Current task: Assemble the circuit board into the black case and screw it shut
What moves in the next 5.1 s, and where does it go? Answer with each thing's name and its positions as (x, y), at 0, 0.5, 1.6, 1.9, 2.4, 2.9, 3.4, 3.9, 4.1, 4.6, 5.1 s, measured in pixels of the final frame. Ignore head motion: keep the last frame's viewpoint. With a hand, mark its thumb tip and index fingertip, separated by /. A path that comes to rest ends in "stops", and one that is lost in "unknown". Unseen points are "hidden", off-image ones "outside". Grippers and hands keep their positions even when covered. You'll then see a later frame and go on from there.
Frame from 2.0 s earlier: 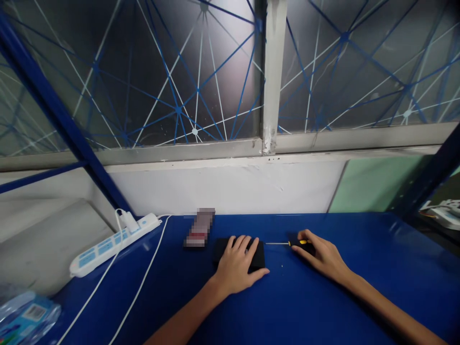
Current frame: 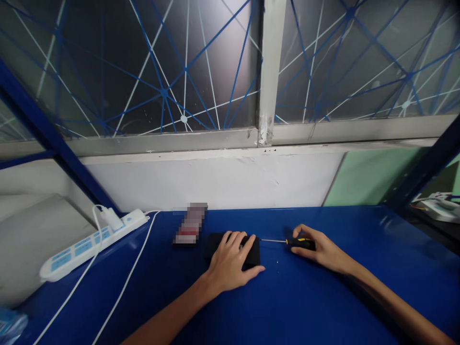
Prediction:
black and yellow screwdriver: (289, 242) (288, 240) (288, 241) (288, 241) (297, 240) (306, 255) (301, 254) (296, 257) stops
left hand: (262, 270)/(256, 238) (262, 269)/(257, 237) (262, 268)/(256, 237) (262, 268)/(256, 237) (262, 268)/(257, 237) (263, 268)/(257, 237) (269, 274)/(267, 259) (266, 269)/(268, 273) (267, 269)/(270, 271) (268, 270)/(272, 271) (272, 280)/(268, 248)
right hand: (293, 248)/(295, 242) (294, 241)/(293, 246) (294, 246)/(296, 243) (295, 242)/(291, 244) (302, 235)/(303, 243) (301, 240)/(317, 257) (299, 238)/(318, 256) (295, 241)/(314, 260) stops

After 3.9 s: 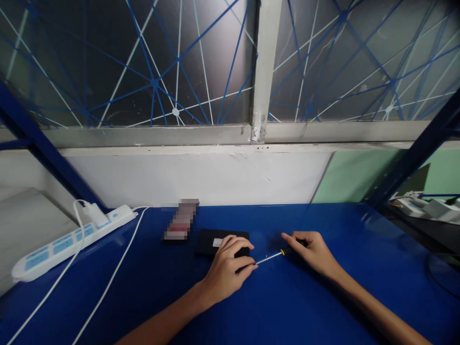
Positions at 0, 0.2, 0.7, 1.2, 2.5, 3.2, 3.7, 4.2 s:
left hand: (256, 263)/(258, 266) (256, 263)/(259, 265) (257, 263)/(261, 264) (260, 273)/(258, 243) (248, 260)/(244, 232) stops
right hand: (284, 236)/(301, 253) (285, 236)/(302, 253) (285, 235)/(303, 253) (287, 234)/(304, 254) (284, 235)/(303, 252) (283, 248)/(290, 247) (287, 245)/(296, 259) (285, 249)/(291, 261)

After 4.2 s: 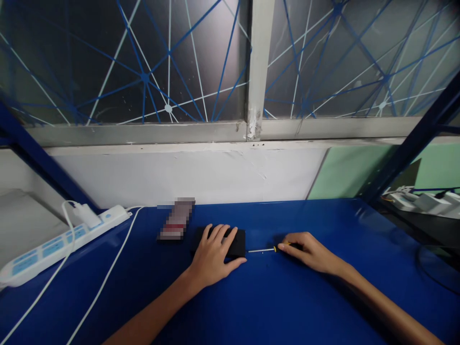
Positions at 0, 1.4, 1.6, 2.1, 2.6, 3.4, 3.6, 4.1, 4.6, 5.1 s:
black rectangular case: (219, 242) (220, 242) (220, 242) (220, 241) (220, 242) (220, 230) stops
black and yellow screwdriver: (277, 249) (277, 246) (277, 248) (277, 248) (277, 246) (270, 229) stops
left hand: (244, 258)/(239, 229) (241, 257)/(241, 229) (241, 257)/(240, 229) (241, 257)/(240, 229) (240, 257)/(239, 229) (240, 239)/(238, 218) stops
right hand: (281, 246)/(286, 257) (280, 244)/(285, 254) (279, 255)/(283, 249) (280, 244)/(286, 257) (281, 250)/(285, 249) (273, 229)/(273, 229) (272, 231)/(275, 233) (275, 235)/(280, 230) stops

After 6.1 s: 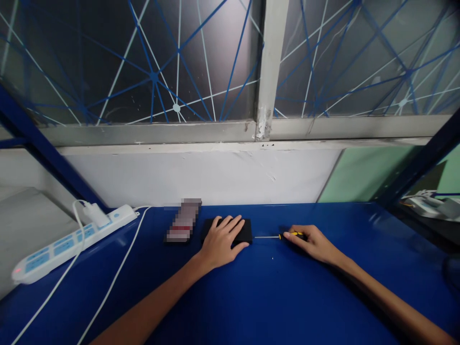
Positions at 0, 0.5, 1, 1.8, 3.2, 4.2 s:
black rectangular case: (226, 232) (229, 234) (229, 234) (229, 235) (237, 252) (231, 256)
black and yellow screwdriver: (282, 237) (284, 241) (285, 245) (286, 245) (308, 258) (305, 256)
left hand: (248, 244)/(247, 221) (249, 248)/(250, 226) (250, 248)/(251, 226) (249, 248)/(252, 225) (242, 249)/(233, 240) (249, 262)/(248, 250)
right hand: (286, 234)/(293, 243) (290, 242)/(292, 244) (286, 245)/(294, 251) (284, 240)/(294, 257) (303, 255)/(315, 265) (301, 254)/(315, 265)

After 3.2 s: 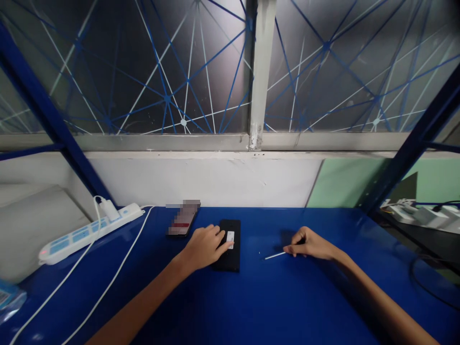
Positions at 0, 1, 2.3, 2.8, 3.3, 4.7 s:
black rectangular case: (228, 245) (222, 248) (218, 239) stops
black and yellow screwdriver: (289, 252) (287, 251) (270, 244) stops
left hand: (232, 242)/(225, 236) (237, 253)/(237, 244) (245, 242)/(247, 243) (244, 243)/(248, 244) (244, 244)/(249, 243) (245, 246)/(250, 247)
right hand: (284, 249)/(295, 259) (283, 248)/(296, 259) (268, 242)/(281, 255) stops

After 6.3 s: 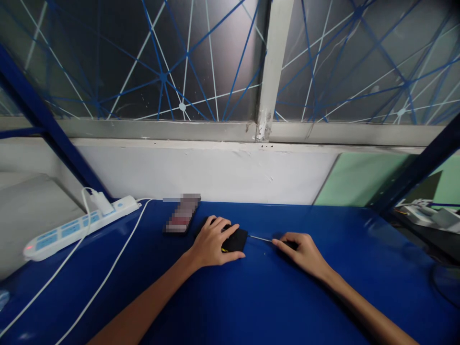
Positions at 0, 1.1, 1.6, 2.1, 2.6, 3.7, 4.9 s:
left hand: (244, 256)/(241, 227) (253, 266)/(245, 230) stops
right hand: (274, 240)/(280, 251) (280, 254)/(284, 246) (282, 243)/(288, 253) (283, 242)/(292, 256) (282, 247)/(288, 251) (281, 253)/(281, 239) (282, 242)/(288, 253)

